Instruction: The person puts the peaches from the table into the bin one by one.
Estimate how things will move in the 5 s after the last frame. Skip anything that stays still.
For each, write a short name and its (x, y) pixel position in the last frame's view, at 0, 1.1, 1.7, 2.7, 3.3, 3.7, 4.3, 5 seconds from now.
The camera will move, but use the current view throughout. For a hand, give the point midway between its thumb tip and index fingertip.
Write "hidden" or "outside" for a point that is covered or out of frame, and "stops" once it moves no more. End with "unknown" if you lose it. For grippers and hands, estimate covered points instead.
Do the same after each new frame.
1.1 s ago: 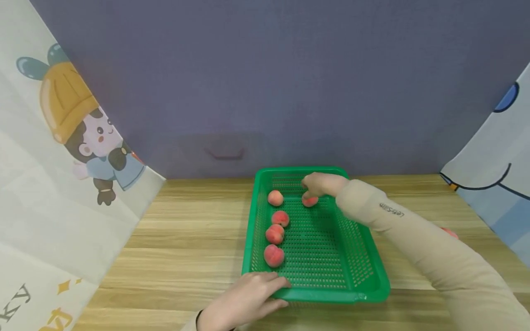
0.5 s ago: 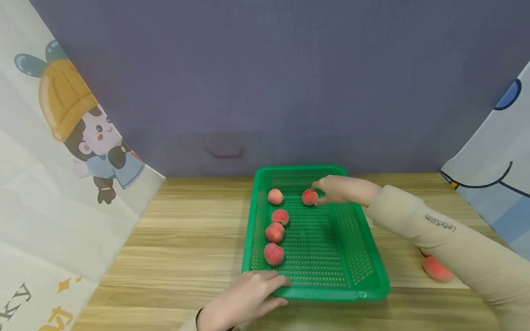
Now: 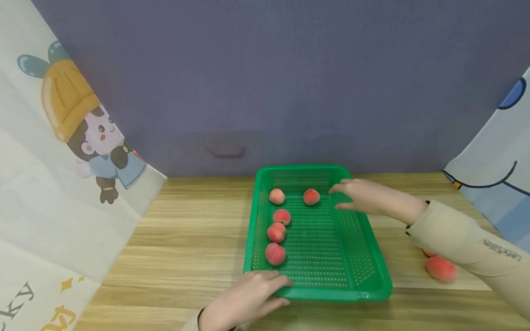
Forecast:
red-pink peach: (441, 268) (441, 268) (441, 268) (441, 268) (439, 266) hidden hidden (426, 250)
right hand: (336, 203) (404, 225) (420, 244) (438, 264) (440, 269) unknown

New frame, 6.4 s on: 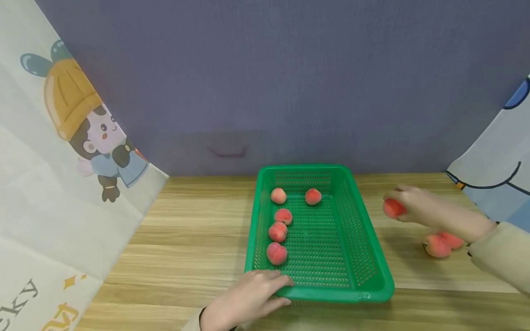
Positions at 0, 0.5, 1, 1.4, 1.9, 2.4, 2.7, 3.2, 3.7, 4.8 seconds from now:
red-pink peach: (394, 207) (375, 194) (349, 188) (334, 184) (324, 185) (316, 192) (315, 197) (314, 206) (313, 210) (314, 214)
right hand: (395, 211) (376, 198) (352, 191) (338, 187) (327, 187) (320, 195) (318, 200) (318, 208) stops

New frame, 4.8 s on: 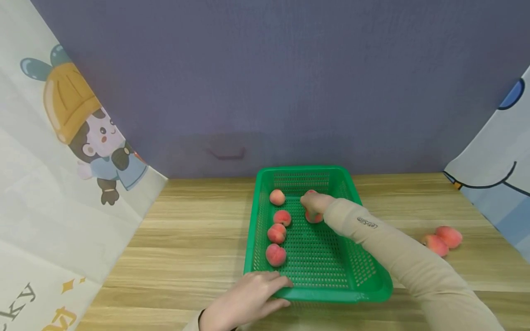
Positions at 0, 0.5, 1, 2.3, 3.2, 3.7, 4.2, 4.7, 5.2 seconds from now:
right hand: (317, 211) (312, 210) (315, 214) (311, 217) (311, 213) (324, 213) (347, 211) (372, 203) (394, 202)

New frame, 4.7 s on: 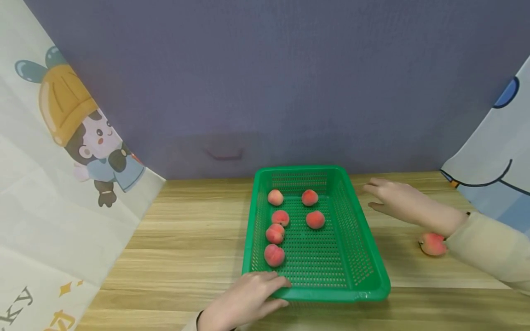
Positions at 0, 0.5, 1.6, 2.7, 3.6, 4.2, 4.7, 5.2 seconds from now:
right hand: (370, 202) (391, 201) (412, 224) (429, 241) (428, 245) (427, 247) (427, 247) (424, 243)

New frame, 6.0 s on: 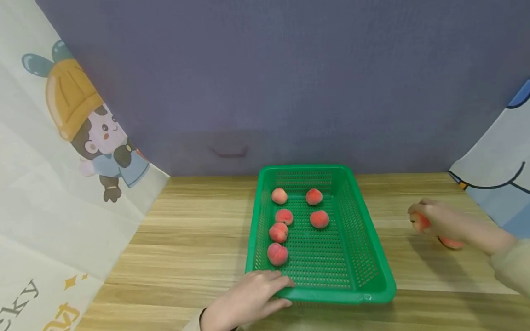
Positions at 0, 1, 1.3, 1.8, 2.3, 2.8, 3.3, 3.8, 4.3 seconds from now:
yellowish-pink peach with stem: (421, 222) (399, 199) (390, 196) (367, 196) (347, 199) (333, 204) (326, 211) (324, 219) (322, 227)
right hand: (420, 226) (398, 199) (387, 197) (365, 197) (347, 200) (333, 205) (331, 214) unknown

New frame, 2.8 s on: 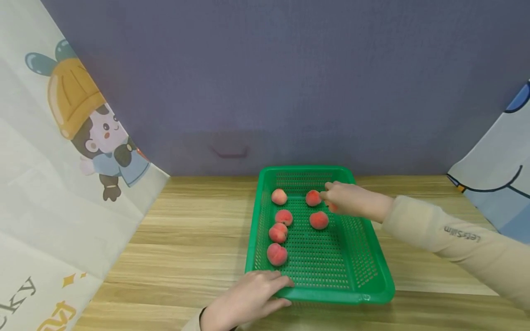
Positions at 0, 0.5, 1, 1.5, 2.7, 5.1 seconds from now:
yellowish-pink peach with stem: (333, 204) (326, 211) (324, 219) (322, 227) (319, 238) (319, 242)

